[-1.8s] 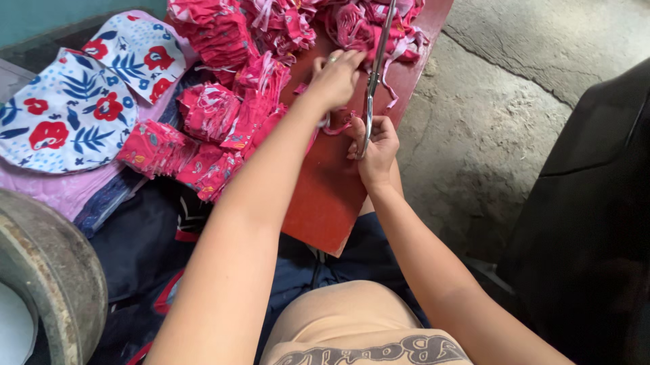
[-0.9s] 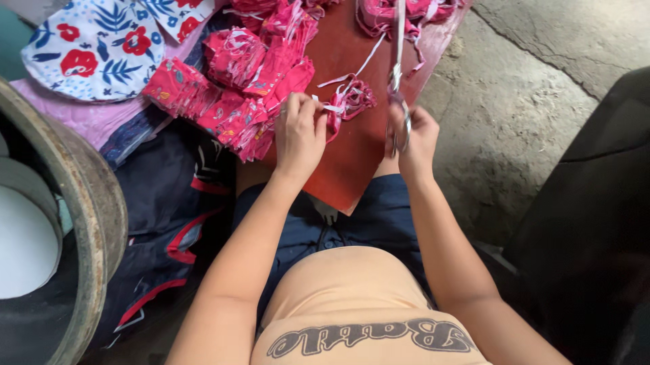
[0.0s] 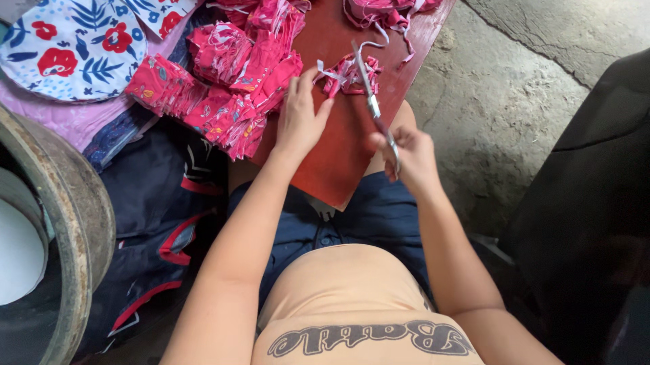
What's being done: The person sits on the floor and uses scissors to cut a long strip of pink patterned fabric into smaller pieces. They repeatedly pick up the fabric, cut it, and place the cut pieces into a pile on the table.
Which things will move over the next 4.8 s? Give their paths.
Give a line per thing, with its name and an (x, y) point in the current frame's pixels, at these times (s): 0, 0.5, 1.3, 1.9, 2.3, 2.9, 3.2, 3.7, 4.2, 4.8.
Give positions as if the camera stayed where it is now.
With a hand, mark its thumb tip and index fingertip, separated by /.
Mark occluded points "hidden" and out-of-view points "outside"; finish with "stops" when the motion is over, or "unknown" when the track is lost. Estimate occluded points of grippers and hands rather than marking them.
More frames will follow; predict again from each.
silver metal scissors: (373, 104) (376, 112) (372, 118) (424, 104) (416, 115) (374, 138) (360, 140) (349, 108) (371, 128) (335, 158)
left hand: (327, 103)/(316, 74) (325, 87)/(321, 83) (312, 74)/(309, 74) (387, 96)/(385, 95) (343, 109)/(331, 99) (290, 122)/(295, 121) (290, 124)/(294, 126) (300, 126)/(307, 127) (293, 113)/(300, 111) (285, 115)/(290, 116)
right hand: (374, 137)/(388, 148) (375, 142)/(386, 151) (373, 147)/(383, 159) (413, 139)/(421, 146) (417, 152)/(409, 162) (390, 170)/(380, 184) (387, 170)/(374, 185) (370, 133)/(365, 155) (412, 158)/(373, 175) (382, 181)/(349, 201)

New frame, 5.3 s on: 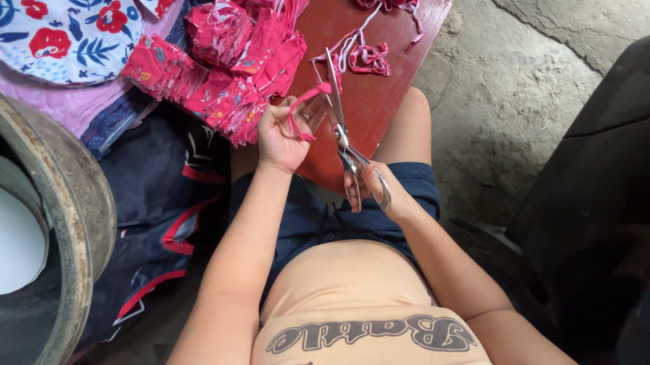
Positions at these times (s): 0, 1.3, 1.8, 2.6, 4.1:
silver metal scissors: (341, 136) (350, 155) (347, 154) (365, 128) (400, 121)
short narrow pink fabric piece: (301, 104) (320, 108) (321, 105) (340, 130) (340, 130)
left hand: (285, 108)/(293, 104) (314, 103)/(316, 104) (316, 99)/(328, 84) (337, 103)/(330, 95) (341, 59)/(334, 40)
right hand: (377, 169)/(348, 183) (386, 190)/(371, 202) (398, 185)/(363, 201) (404, 161)/(363, 162) (425, 156)/(392, 175)

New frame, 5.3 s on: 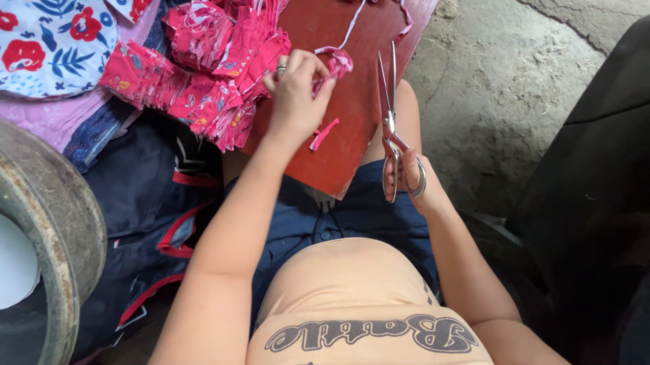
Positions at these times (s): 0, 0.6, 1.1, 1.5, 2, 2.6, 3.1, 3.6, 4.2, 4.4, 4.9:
silver metal scissors: (389, 122) (388, 84) (365, 30) stops
tangle of thin pink fabric strips: (334, 65) (317, 113) (317, 115) (324, 119) (311, 122) hidden hidden hidden hidden hidden hidden
wide pink fabric strip with pale edge: hidden hidden hidden hidden hidden hidden outside outside (390, 19) (390, 19) outside
left hand: (332, 84)/(323, 79) (316, 132)/(298, 74) (322, 148)/(284, 103) (310, 138)/(312, 105) (290, 130)/(296, 89) (313, 36)/outside (345, 64)/(350, 32) (360, 78)/(365, 41) (359, 73)/(355, 53) (350, 50)/(361, 24) outside
right hand: (416, 149)/(390, 172) (375, 123)/(400, 119) (379, 89)/(389, 62) (333, 111)/(316, 93) (332, 133)/(314, 118) outside (382, 20)/(383, 9) (379, 24)/(389, 14) (403, 48)/(408, 40) (419, 50)/(421, 31) outside

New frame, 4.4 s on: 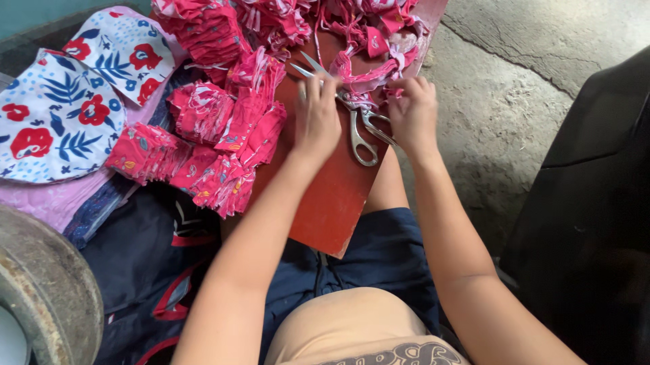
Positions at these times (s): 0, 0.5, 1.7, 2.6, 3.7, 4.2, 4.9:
wide pink fabric strip with pale edge: (363, 77) (362, 49) (291, 114) (302, 139) (312, 142) (298, 150) (293, 156)
left hand: (330, 105)/(337, 83) (333, 55)/(342, 44) (270, 141)/(265, 125) (285, 176)/(288, 162) (332, 181)/(340, 189) (296, 150)/(308, 151) (293, 150)/(297, 141)
right hand: (393, 99)/(392, 83) (378, 50)/(384, 33) (352, 109)/(354, 104) (352, 141)/(348, 133) (330, 138)/(305, 131) (334, 180)/(304, 147) (322, 147)/(308, 141)

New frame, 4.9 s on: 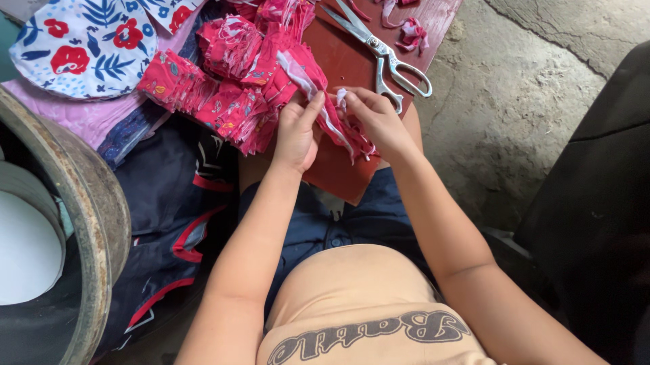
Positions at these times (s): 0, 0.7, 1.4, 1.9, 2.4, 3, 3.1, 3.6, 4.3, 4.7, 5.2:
wide pink fabric strip with pale edge: (319, 101) (320, 110) (311, 113) (326, 109) (324, 100) (328, 98) (330, 97) (327, 96) (352, 90) (353, 89) (354, 95)
small crumpled pink fabric scrap: (412, 34) (412, 34) (412, 34) (412, 34) (412, 34) (412, 34) (412, 34) (412, 34) (412, 34) (418, 53) (430, 44)
left hand: (319, 96)/(324, 88) (318, 97)/(322, 108) (306, 94)/(313, 102) (317, 95)/(314, 75) (324, 130)/(331, 123) (325, 134)/(329, 121) (328, 135)/(332, 119) (352, 133)/(349, 116) (350, 78)/(351, 76) (349, 71)/(350, 67) (356, 68)/(356, 65)
right hand: (348, 95)/(334, 90) (346, 87)/(342, 96) (360, 85)/(356, 92) (369, 72)/(356, 69) (348, 148)/(342, 130) (388, 124)/(383, 113) (397, 99)/(396, 86) (393, 92)/(401, 67) (399, 53)/(409, 40) (417, 63)/(415, 56) (434, 56)/(428, 46)

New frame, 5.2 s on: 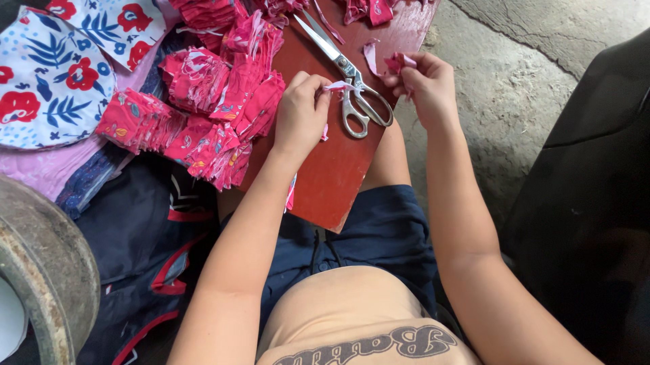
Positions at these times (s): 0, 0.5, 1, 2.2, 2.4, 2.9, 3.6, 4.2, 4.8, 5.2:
wide pink fabric strip with pale edge: (324, 127) (324, 129) (316, 131) (293, 134) stops
small crumpled pink fabric scrap: (396, 67) (366, 50) (366, 50) (372, 59) (353, 92) (324, 163) (328, 160) (328, 153) (330, 148) (322, 155)
left hand: (327, 90)/(326, 88) (331, 84)/(330, 82) (329, 75)/(321, 59) (343, 94)/(346, 82) (323, 103)/(338, 96) (322, 151)/(331, 132) (331, 159)/(327, 140) (315, 146)/(329, 145) (329, 159)/(323, 147) (321, 156)/(325, 140)
right hand: (405, 70)/(398, 59) (409, 66)/(399, 57) (334, 75)/(334, 57) (381, 65)/(378, 54) (364, 99)/(363, 88) (346, 149)/(340, 134) (345, 146)/(338, 138) (345, 132)/(339, 127) (335, 139)/(336, 132) (352, 111)/(361, 92)

